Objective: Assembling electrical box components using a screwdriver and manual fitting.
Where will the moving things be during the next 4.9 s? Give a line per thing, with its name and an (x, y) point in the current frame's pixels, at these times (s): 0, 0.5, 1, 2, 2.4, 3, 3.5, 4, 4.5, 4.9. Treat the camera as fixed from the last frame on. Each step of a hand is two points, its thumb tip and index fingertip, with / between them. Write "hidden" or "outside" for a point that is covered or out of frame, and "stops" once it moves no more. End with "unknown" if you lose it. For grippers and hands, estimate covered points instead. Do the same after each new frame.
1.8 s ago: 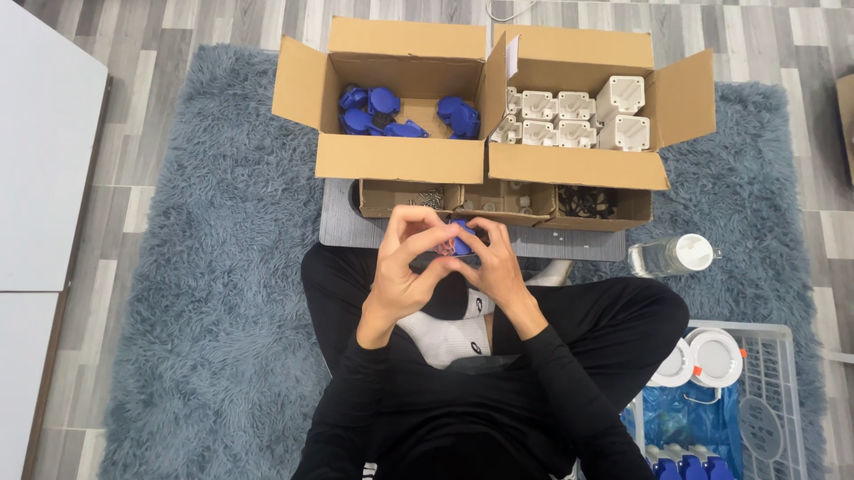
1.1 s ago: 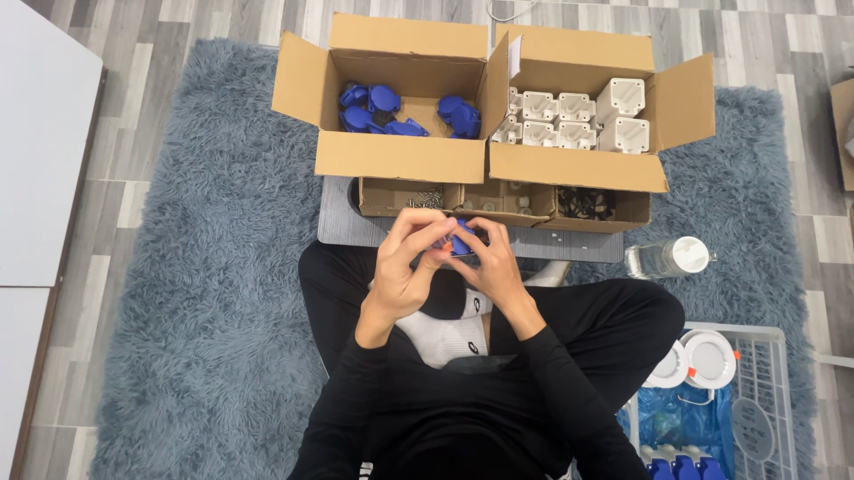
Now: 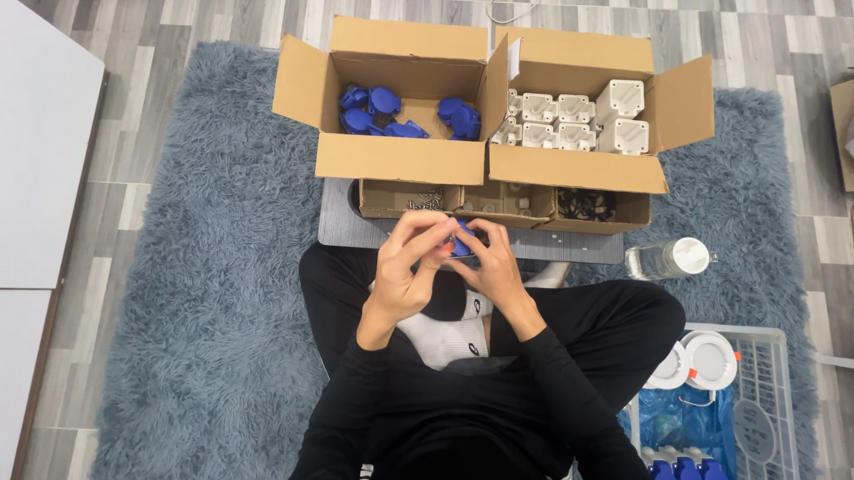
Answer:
left hand: (449, 248)/(459, 223) (452, 251)/(458, 220) (460, 254)/(456, 223) (455, 250)/(459, 221) (460, 253)/(459, 222) (464, 254)/(459, 219) (465, 256)/(459, 219) (454, 253)/(462, 224) (460, 253)/(457, 214) (444, 245)/(458, 215)

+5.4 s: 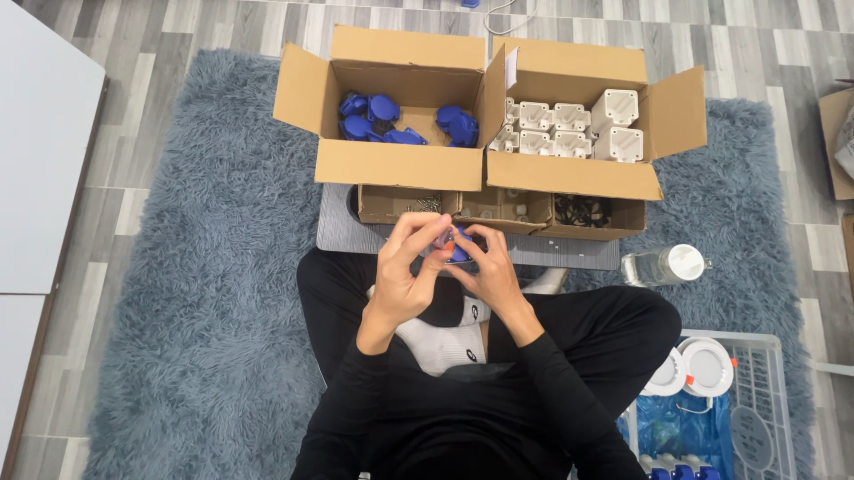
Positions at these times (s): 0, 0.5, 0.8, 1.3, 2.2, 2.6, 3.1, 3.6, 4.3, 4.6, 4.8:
left hand: (452, 249)/(455, 217) (451, 251)/(455, 219) (450, 257)/(454, 220) (439, 249)/(455, 223) (449, 252)/(451, 221) (450, 256)/(449, 219) (433, 250)/(451, 221) (440, 251)/(457, 223) (446, 254)/(452, 220) (449, 250)/(449, 216) (436, 248)/(449, 215)

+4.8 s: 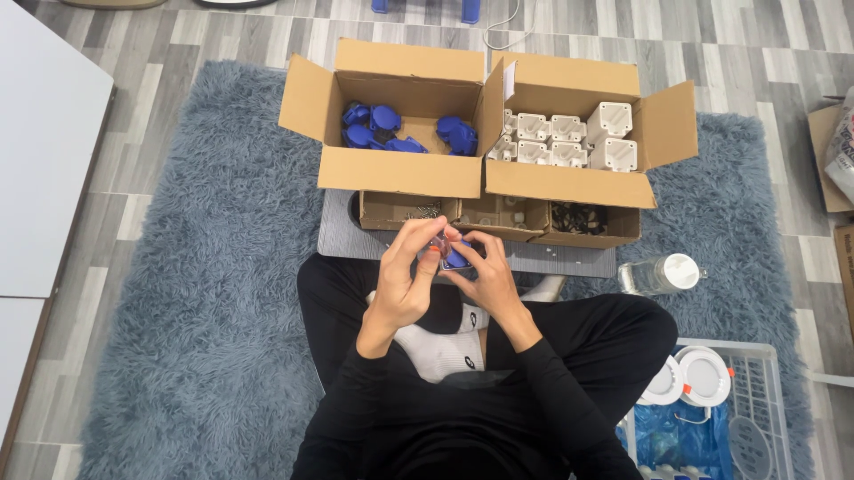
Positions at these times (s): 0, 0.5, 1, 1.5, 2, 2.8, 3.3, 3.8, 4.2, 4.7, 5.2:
orange-handled screwdriver: (436, 247) (439, 246) (436, 250) (436, 251) (436, 248) (471, 397) (449, 402) (428, 369) (444, 370) stops
left hand: (437, 251)/(449, 219) (450, 252)/(450, 219) (452, 257)/(449, 222) (434, 251)/(449, 224) (450, 255)/(448, 216) (480, 400)/(496, 382) (457, 407)/(470, 398) (430, 382)/(441, 370) (445, 341)/(449, 330) (452, 280)/(432, 236) (466, 270)/(445, 230)
right hand: (442, 270)/(450, 241) (444, 269)/(449, 238) (444, 271)/(448, 239) (442, 270)/(449, 239) (444, 269)/(450, 242) (444, 282)/(460, 245) outside outside (491, 471)/(461, 467) outside/(471, 479) (471, 357)/(483, 367)

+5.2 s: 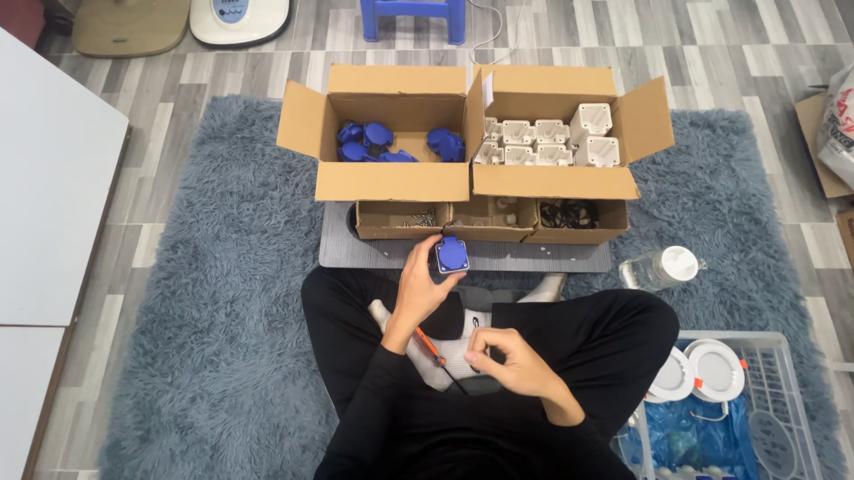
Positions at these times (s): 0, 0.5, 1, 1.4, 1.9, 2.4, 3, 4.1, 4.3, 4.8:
white socket box with blue lid: (451, 255) (457, 304) (464, 333) (469, 334) (461, 325) (471, 323) (457, 329) (462, 332) (465, 323) (467, 330)
left hand: (461, 275)/(438, 237) (469, 326)/(452, 282) (465, 352)/(466, 309) (458, 343)/(463, 307) (460, 348)/(455, 301) (464, 350)/(461, 300) (457, 330)/(461, 307) (453, 329)/(464, 311) (459, 345)/(463, 305) (464, 356)/(462, 308)
right hand: (468, 357)/(481, 366) (469, 324)/(490, 288) (458, 351)/(467, 310) (477, 360)/(474, 315) (467, 356)/(475, 295) (478, 341)/(480, 303) (466, 357)/(473, 303) (470, 359)/(468, 329) (477, 340)/(476, 297) (470, 352)/(469, 311)

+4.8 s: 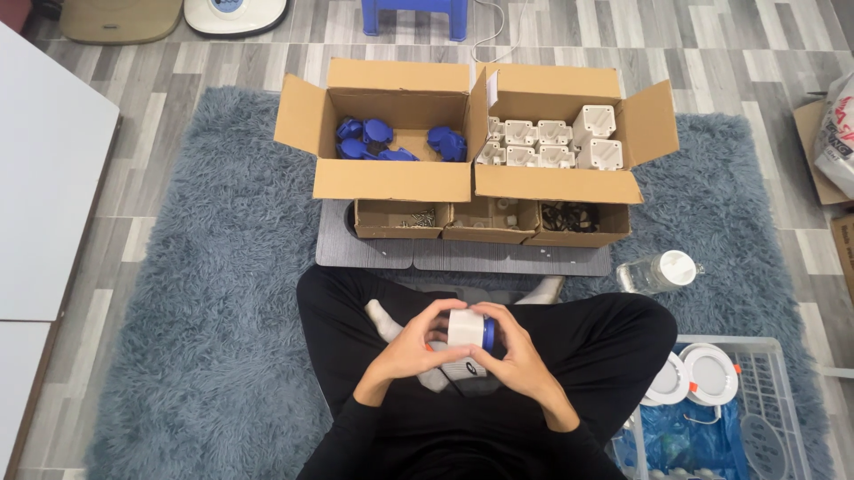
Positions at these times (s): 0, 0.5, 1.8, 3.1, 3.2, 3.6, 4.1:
left hand: (466, 356)/(464, 307) (459, 339)/(463, 307) (451, 329)/(460, 303) (462, 345)/(463, 301) (461, 342)/(462, 300) (453, 332)/(460, 300) (459, 338)/(460, 306)

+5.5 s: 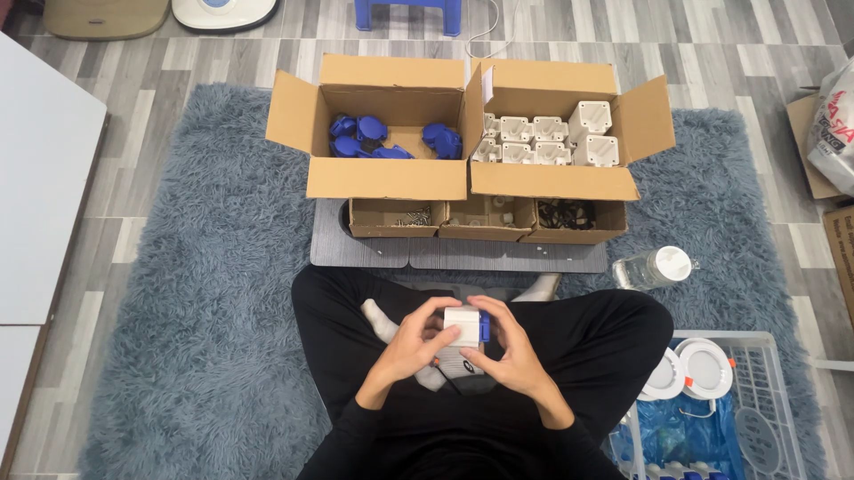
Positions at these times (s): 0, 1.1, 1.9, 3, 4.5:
right hand: (464, 355)/(472, 303) (468, 349)/(473, 303) (477, 333)/(474, 300) (469, 350)/(469, 306) (470, 352)/(472, 314)

